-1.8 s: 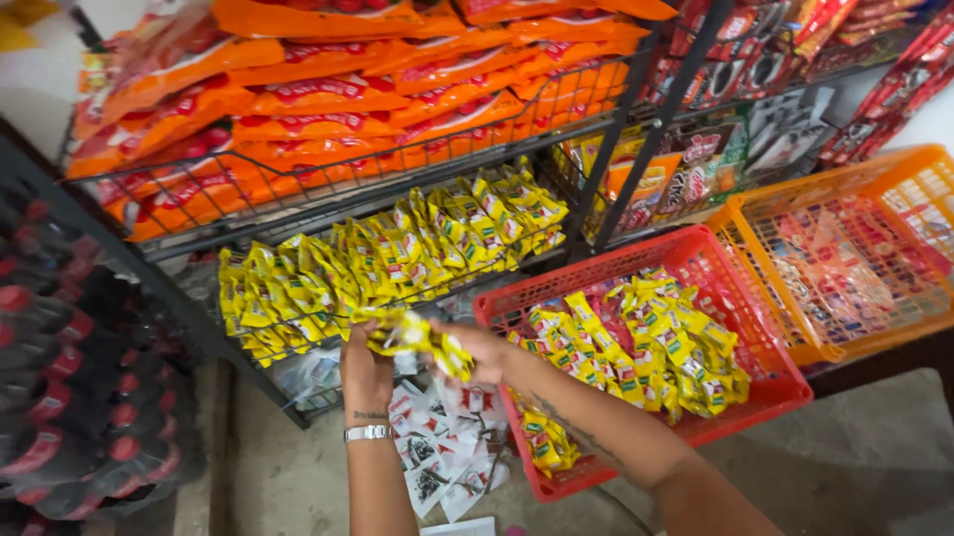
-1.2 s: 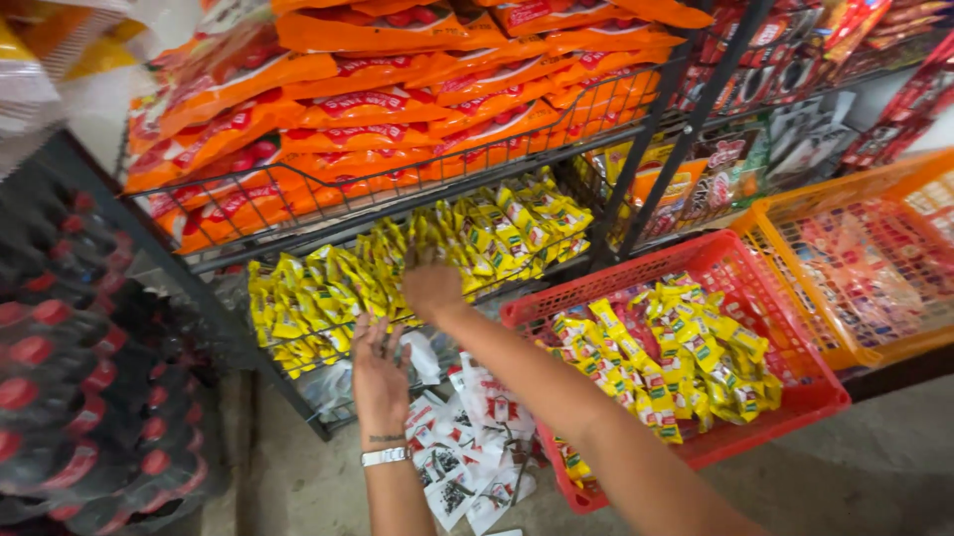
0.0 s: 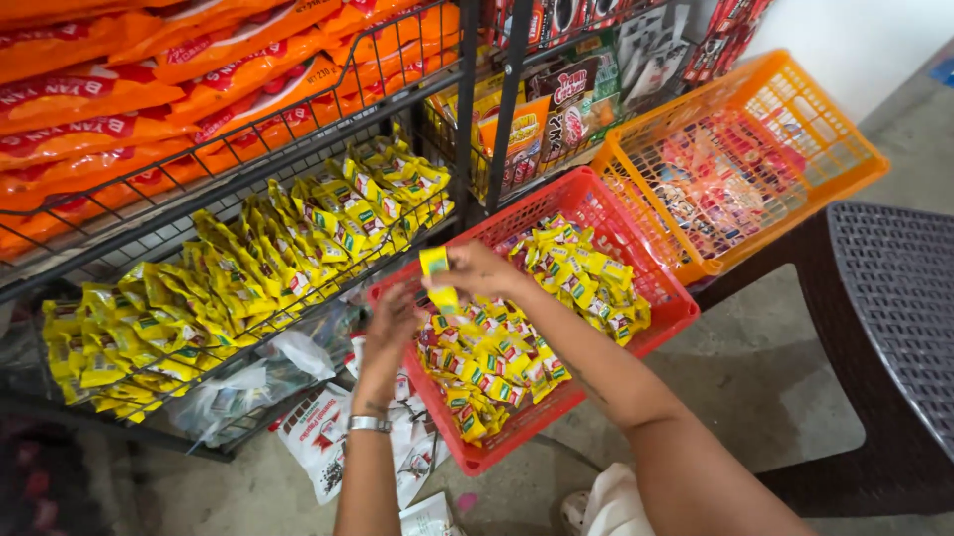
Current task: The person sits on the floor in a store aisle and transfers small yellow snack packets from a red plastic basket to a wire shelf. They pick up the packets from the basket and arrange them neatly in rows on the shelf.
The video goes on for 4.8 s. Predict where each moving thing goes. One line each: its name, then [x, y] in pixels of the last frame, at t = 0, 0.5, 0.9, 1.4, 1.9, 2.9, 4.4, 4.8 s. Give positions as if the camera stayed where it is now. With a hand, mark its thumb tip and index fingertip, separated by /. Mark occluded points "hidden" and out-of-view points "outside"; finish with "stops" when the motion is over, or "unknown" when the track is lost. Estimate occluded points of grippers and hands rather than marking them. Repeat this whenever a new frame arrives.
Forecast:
strip of yellow packets: [441, 286] [396, 277] [329, 329] [349, 290] [369, 194] hidden hidden hidden
strip of yellow packets: hidden hidden hidden hidden hidden [481, 323] [435, 269] [461, 259]
left hand: [418, 314]/[405, 285] [362, 309]/[349, 295] [300, 326]/[304, 311] [285, 311]/[286, 287] [299, 311]/[296, 291] [380, 308]/[384, 288] [403, 356]/[397, 328] [367, 342]/[366, 317]
right hand: [429, 287]/[433, 287] [443, 239]/[443, 237] [374, 341]/[361, 327] [358, 290]/[347, 275] [359, 216]/[358, 180] [475, 314]/[483, 307] [478, 206]/[454, 195] [593, 177]/[582, 164]

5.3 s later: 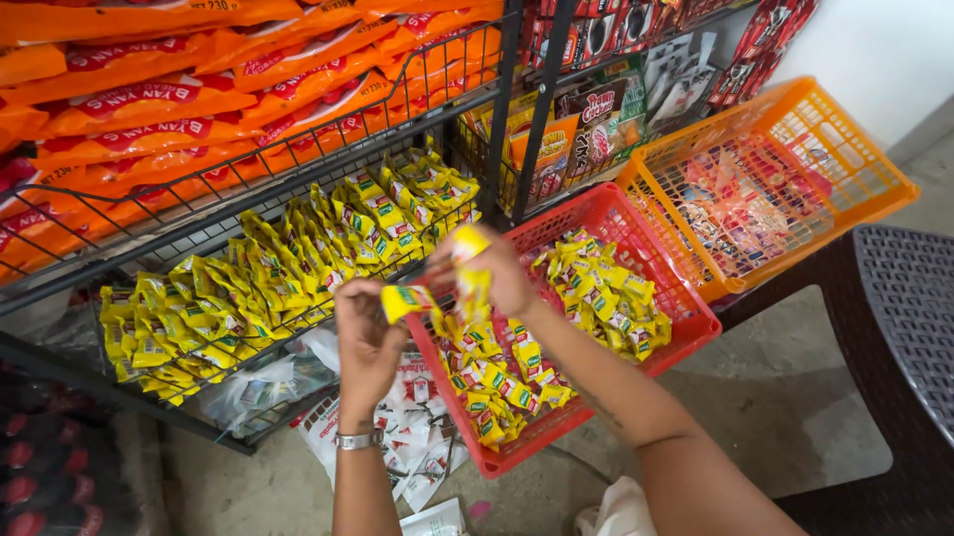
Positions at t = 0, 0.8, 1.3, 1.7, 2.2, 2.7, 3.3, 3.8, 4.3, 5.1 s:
strip of yellow packets: [447, 290] [407, 331] [370, 344] [325, 358] [266, 242] [279, 264] hidden hidden hidden hidden
strip of yellow packets: hidden hidden hidden hidden hidden hidden [517, 276] [504, 288] [503, 276] [378, 303]
left hand: [401, 327]/[376, 288] [411, 342]/[353, 269] [390, 322]/[385, 304] [297, 330]/[280, 324] [203, 341]/[244, 307] [243, 331]/[262, 304] [393, 274]/[405, 264] [436, 297]/[435, 287] [470, 333]/[470, 300] [293, 304]/[268, 284]
right hand: [467, 258]/[445, 251] [396, 352]/[377, 265] [410, 310]/[385, 319] [351, 344]/[343, 368] [249, 220]/[248, 219] [277, 286]/[291, 263] [520, 296]/[533, 287] [496, 285]/[506, 285] [499, 237]/[488, 247] [461, 335]/[449, 314]

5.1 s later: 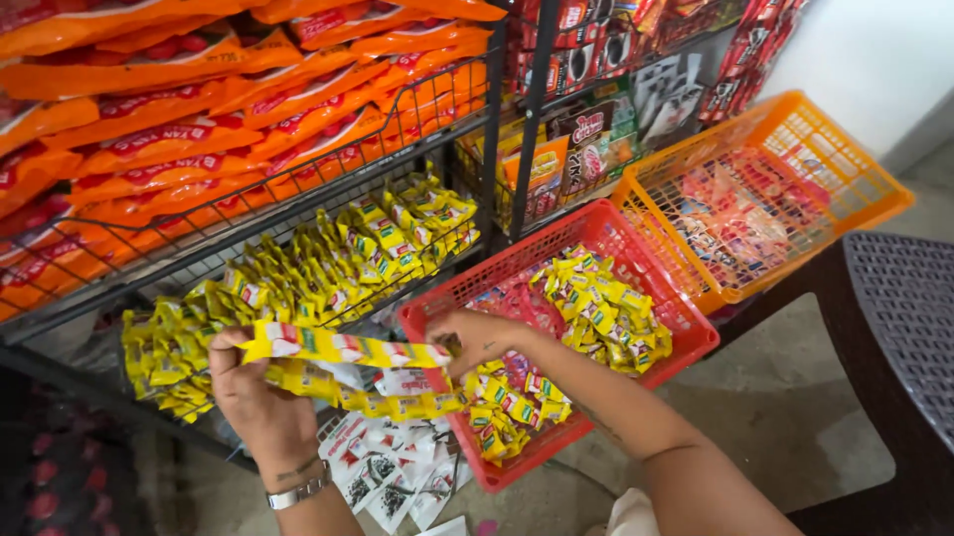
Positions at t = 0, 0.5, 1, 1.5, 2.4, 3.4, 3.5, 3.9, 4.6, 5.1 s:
strip of yellow packets: [350, 357] [454, 276] [501, 275] [421, 312] [340, 375] [227, 284] stops
strip of yellow packets: hidden hidden hidden hidden hidden hidden hidden [479, 333] [458, 321] [394, 300]
left hand: [269, 359]/[243, 341] [416, 367]/[404, 347] [395, 369]/[388, 348] [406, 339]/[376, 290] [305, 331]/[294, 334] [220, 355]/[236, 329] [229, 347]/[244, 318] [391, 290]/[404, 278] [443, 322]/[432, 282] [376, 296]/[365, 274]
right hand: [447, 377]/[435, 355] [516, 213]/[463, 202] [635, 181]/[586, 194] [442, 282]/[429, 268] [376, 419]/[356, 327] [257, 317]/[251, 296] [275, 315]/[264, 296] [465, 302]/[461, 305] [445, 306]/[443, 309] [440, 326]/[427, 308]

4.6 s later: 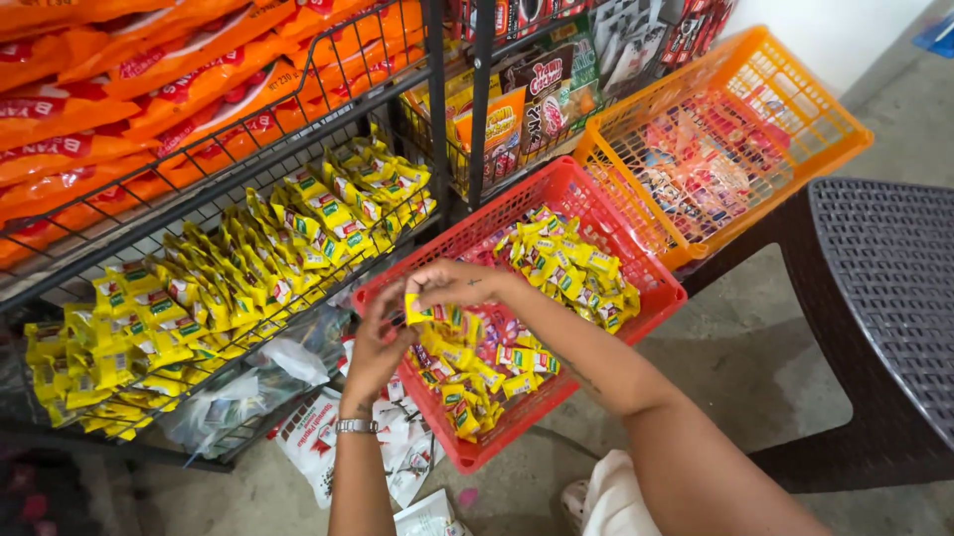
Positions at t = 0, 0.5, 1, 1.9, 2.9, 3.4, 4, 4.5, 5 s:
strip of yellow packets: [432, 325] [356, 311] [331, 280] [405, 329] [347, 328] [360, 307] [382, 351] [329, 318] [351, 286]
left hand: [415, 329]/[399, 284] [333, 312]/[317, 286] [247, 342]/[233, 329] [326, 339]/[303, 311] [343, 334]/[285, 298] [342, 308]/[324, 275] [315, 305]/[335, 295] [262, 316]/[287, 322] [388, 319]/[372, 286]
right hand: [416, 310]/[413, 312] [412, 334]/[396, 314] [422, 241]/[399, 232] [431, 217]/[428, 205] [348, 359]/[319, 298] [344, 310]/[324, 263] [337, 308]/[321, 298] [343, 340]/[349, 318] [343, 293]/[342, 269]

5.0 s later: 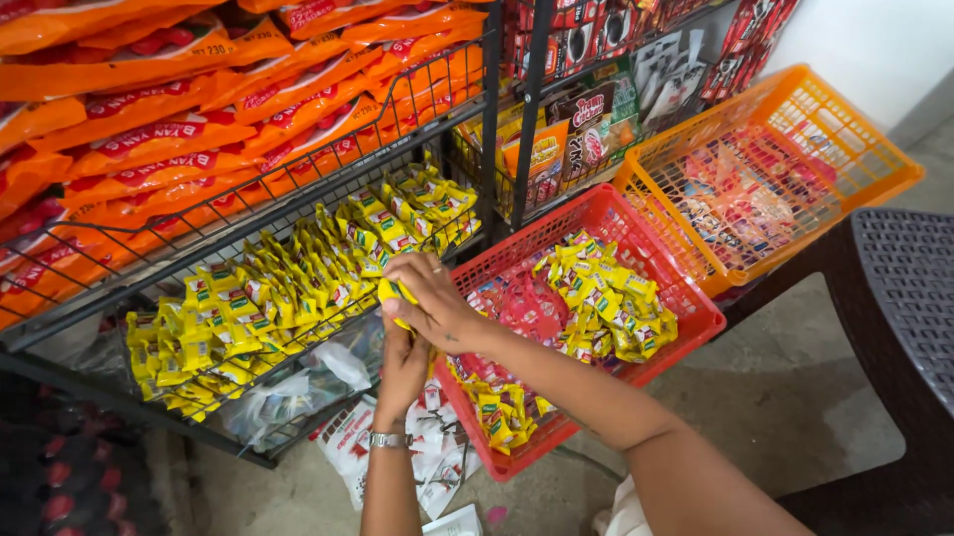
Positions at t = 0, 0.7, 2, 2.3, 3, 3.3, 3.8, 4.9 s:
strip of yellow packets: [396, 298] [400, 333] [418, 186] stops
strip of yellow packets: hidden hidden hidden hidden hidden [568, 290] [557, 285] [439, 319]
left hand: [427, 332]/[414, 300] [379, 317]/[376, 307] [368, 311]/[375, 298] [404, 304]/[409, 293] [452, 298]/[457, 291] [438, 302]/[444, 295] [409, 304]/[414, 295] [429, 326]/[429, 306]
right hand: [389, 303]/[390, 281] [409, 314]/[405, 361] [419, 217]/[428, 192] [535, 249]/[533, 241] [546, 285]/[549, 283] [543, 315]/[553, 293] [541, 299]/[549, 285] [441, 332]/[435, 300]

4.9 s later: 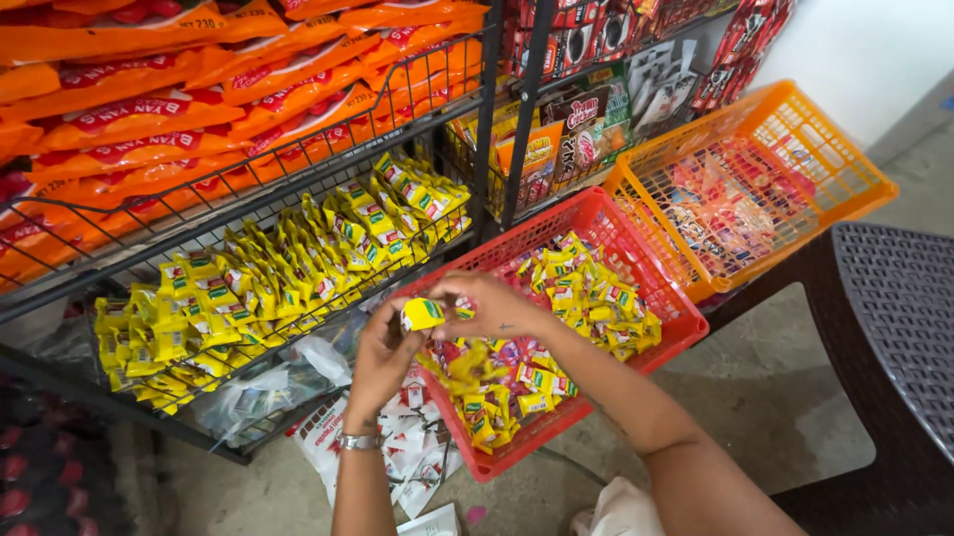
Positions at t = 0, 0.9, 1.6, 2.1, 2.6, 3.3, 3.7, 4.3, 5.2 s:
strip of yellow packets: [435, 328] [490, 261] [457, 305] [400, 305] [391, 302] [403, 322] [362, 197] [360, 202] [333, 198]
left hand: [425, 334]/[425, 313] [450, 339]/[443, 325] [335, 337]/[334, 321] [391, 305]/[381, 276] [412, 307]/[409, 280] [351, 308]/[375, 314] [333, 305]/[354, 291] [348, 309]/[360, 298] [449, 259]/[460, 249]
right hand: [437, 341]/[432, 307] [544, 190]/[522, 196] [562, 202]/[540, 202] [414, 304]/[399, 275] [403, 288]/[385, 261] [405, 295]/[386, 327] [363, 182]/[358, 176] [336, 187]/[355, 170] [536, 248]/[538, 243]

